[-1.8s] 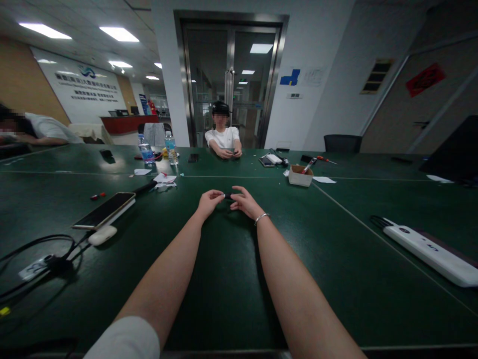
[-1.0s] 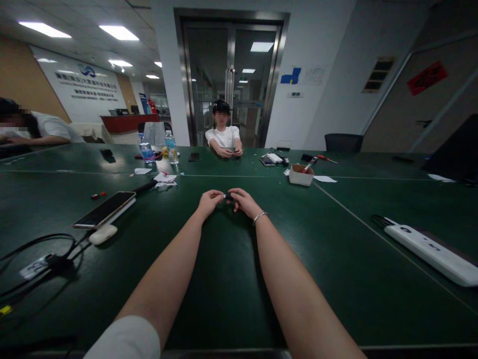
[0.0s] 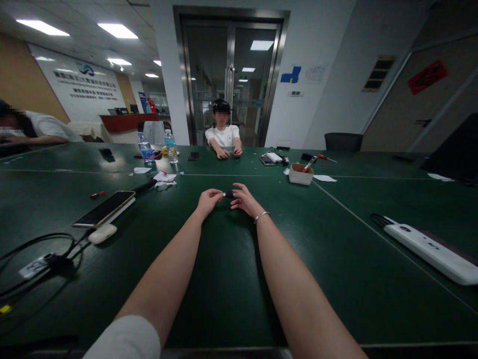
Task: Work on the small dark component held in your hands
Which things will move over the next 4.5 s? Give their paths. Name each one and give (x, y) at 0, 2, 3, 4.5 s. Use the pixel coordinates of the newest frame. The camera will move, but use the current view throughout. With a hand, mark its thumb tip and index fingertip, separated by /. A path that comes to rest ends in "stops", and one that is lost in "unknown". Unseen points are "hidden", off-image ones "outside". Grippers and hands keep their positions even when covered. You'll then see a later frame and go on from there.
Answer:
right hand: (232, 193)/(233, 187) (229, 198)/(227, 195) stops

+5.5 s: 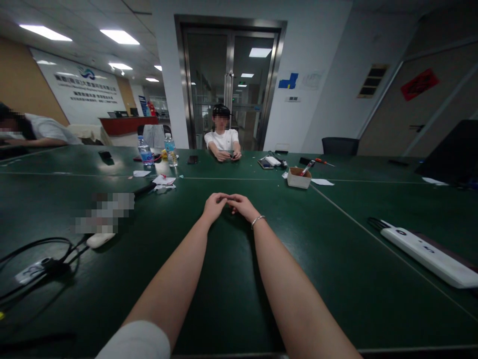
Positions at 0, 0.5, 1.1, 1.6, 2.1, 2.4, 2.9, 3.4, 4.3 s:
left hand: (226, 199)/(230, 197) (229, 203)/(228, 199) (226, 199)/(225, 197) (226, 195)/(223, 197) (222, 192)/(220, 200) (222, 192)/(220, 200) (223, 193)/(220, 200) (223, 194)/(221, 201) (223, 195)/(222, 196)

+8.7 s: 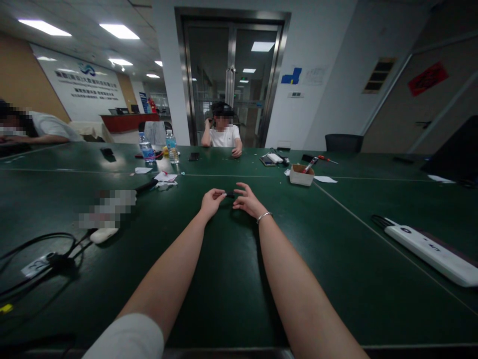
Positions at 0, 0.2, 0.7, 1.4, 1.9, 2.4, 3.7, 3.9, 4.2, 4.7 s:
left hand: (226, 196)/(225, 193) (226, 196)/(225, 193) (225, 196)/(225, 193) (227, 194)/(225, 195) (227, 196)/(226, 194) (228, 196)/(226, 196) (225, 192)/(224, 201) (225, 192)/(224, 202) (225, 192)/(224, 203) (228, 194)/(226, 196)

